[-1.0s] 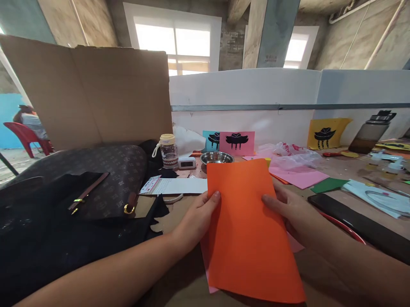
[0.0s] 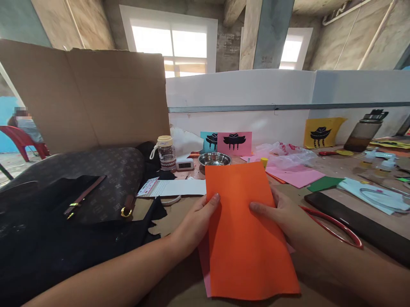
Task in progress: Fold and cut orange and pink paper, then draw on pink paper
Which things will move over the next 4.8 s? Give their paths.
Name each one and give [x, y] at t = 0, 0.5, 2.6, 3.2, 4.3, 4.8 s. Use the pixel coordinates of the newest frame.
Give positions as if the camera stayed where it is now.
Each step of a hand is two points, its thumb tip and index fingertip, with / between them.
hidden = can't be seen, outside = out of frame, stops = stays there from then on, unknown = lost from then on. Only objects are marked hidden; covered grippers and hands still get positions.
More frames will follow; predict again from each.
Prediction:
folded orange paper sheet: [243, 223] [243, 223] [246, 226] [246, 225] [235, 211] [226, 202]
left hand: [225, 192]/[233, 193] [239, 207]/[238, 198] [237, 207]/[234, 201] [237, 206]/[236, 198] [219, 188]/[222, 192] [211, 183]/[214, 188]
right hand: [248, 199]/[246, 182] [247, 199]/[245, 184] [267, 176]/[247, 176] [255, 187]/[246, 178] [252, 191]/[241, 191] [246, 205]/[235, 206]

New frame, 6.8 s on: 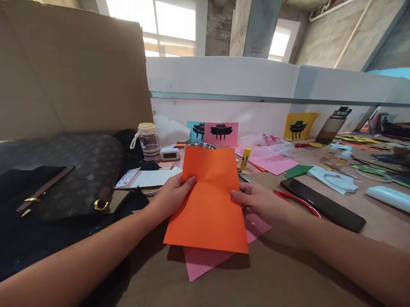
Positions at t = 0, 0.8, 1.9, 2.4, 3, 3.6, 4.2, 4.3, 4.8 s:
folded orange paper sheet: [209, 196] [217, 206] [219, 213] [217, 206] [237, 245] [221, 248] [217, 220] [218, 216] [210, 225]
left hand: [203, 176]/[202, 181] [208, 182]/[208, 187] [213, 189]/[213, 194] [207, 184]/[209, 187] [178, 149]/[190, 160] [208, 204]/[210, 213] [189, 184]/[189, 190] [186, 181]/[187, 188] [199, 190]/[202, 189]
right hand: [227, 192]/[220, 195] [233, 178]/[226, 178] [241, 168]/[234, 171] [241, 167]/[235, 177] [233, 206]/[242, 216] [227, 211]/[231, 218] [236, 190]/[239, 196] [236, 188]/[240, 193] [230, 192]/[230, 199]

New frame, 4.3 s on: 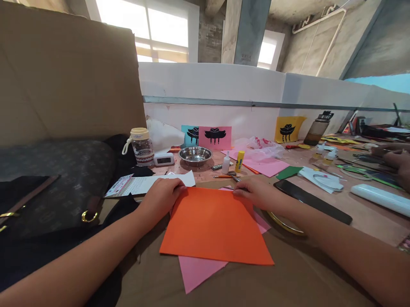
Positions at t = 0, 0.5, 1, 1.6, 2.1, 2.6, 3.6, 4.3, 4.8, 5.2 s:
folded orange paper sheet: [214, 221] [206, 231] [209, 253] [212, 233] [231, 258] [215, 246] [193, 211] [215, 247] [210, 247] [222, 254]
left hand: [181, 186]/[182, 193] [194, 195]/[197, 194] [201, 207]/[203, 212] [184, 189]/[181, 195] [198, 201]/[197, 205] [188, 192]/[189, 197] [169, 176]/[170, 182] [192, 190]/[192, 193] [194, 192]/[192, 199] [201, 198]/[197, 204]
right hand: [231, 192]/[235, 197] [225, 196]/[225, 203] [218, 209]/[217, 215] [228, 201]/[227, 206] [221, 207]/[219, 211] [222, 204]/[221, 208] [228, 189]/[234, 196] [220, 209]/[219, 217] [221, 206]/[223, 216] [220, 207]/[218, 209]

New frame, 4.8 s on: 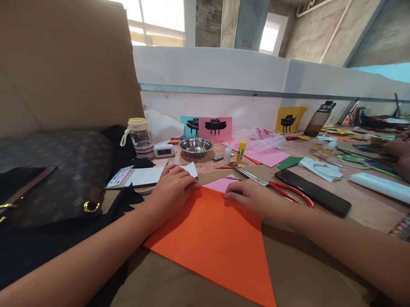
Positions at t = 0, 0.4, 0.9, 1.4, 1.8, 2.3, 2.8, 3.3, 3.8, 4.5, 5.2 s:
folded orange paper sheet: [215, 234] [227, 239] [242, 250] [246, 244] [250, 254] [237, 248] [221, 230] [214, 237] [198, 223] [195, 212] [223, 244]
left hand: [197, 182]/[195, 189] [205, 187]/[201, 193] [209, 190]/[207, 200] [209, 193]/[208, 199] [210, 196]/[210, 202] [204, 188]/[204, 194] [192, 179]/[198, 178] [197, 187]/[201, 191] [181, 177]/[188, 183] [179, 173]/[182, 179] [204, 193]/[206, 196]
right hand: [225, 195]/[227, 204] [224, 195]/[222, 198] [222, 199]/[223, 206] [223, 195]/[220, 200] [222, 199]/[220, 203] [224, 196]/[223, 200] [225, 193]/[224, 199] [223, 196]/[224, 202] [224, 193]/[228, 200] [229, 182]/[235, 192] [222, 196]/[220, 200]

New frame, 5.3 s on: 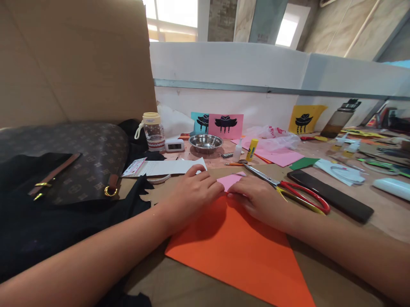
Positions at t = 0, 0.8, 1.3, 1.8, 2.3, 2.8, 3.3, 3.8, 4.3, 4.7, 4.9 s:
folded orange paper sheet: [234, 239] [240, 231] [243, 226] [252, 241] [232, 221] [223, 216] [212, 204] [229, 212] [225, 209] [223, 209] [218, 207]
left hand: [216, 188]/[217, 192] [210, 178]/[207, 182] [208, 174]/[208, 174] [219, 191]/[218, 192] [207, 173]/[205, 178] [199, 170]/[200, 176] [190, 165]/[193, 169] [205, 171]/[204, 176] [200, 169]/[201, 173] [201, 171]/[201, 174] [197, 167]/[199, 171]
right hand: [231, 194]/[230, 198] [235, 188]/[232, 192] [237, 186]/[233, 189] [231, 192]/[230, 194] [236, 185]/[235, 190] [238, 183]/[234, 187] [238, 180]/[235, 183] [238, 183]/[235, 184] [241, 179]/[237, 182] stops

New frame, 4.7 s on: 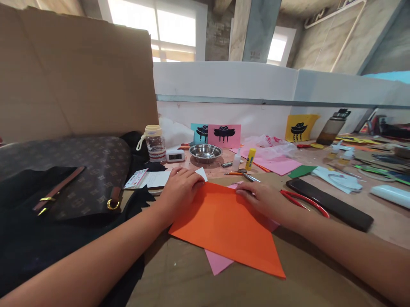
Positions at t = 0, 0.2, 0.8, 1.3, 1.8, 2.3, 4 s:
folded orange paper sheet: [224, 220] [219, 218] [215, 214] [213, 212] [213, 209] [213, 209] [221, 157]
left hand: [201, 181]/[202, 185] [197, 178]/[199, 182] [193, 174]/[199, 176] [190, 171]/[196, 174] [187, 171]/[198, 171] [186, 171]/[196, 171] [207, 147]/[202, 146]
right hand: [238, 191]/[235, 193] [239, 190]/[236, 193] [239, 189]/[235, 191] [240, 188]/[238, 193] [242, 186]/[240, 190] [241, 187]/[244, 193] [249, 151]/[236, 159]

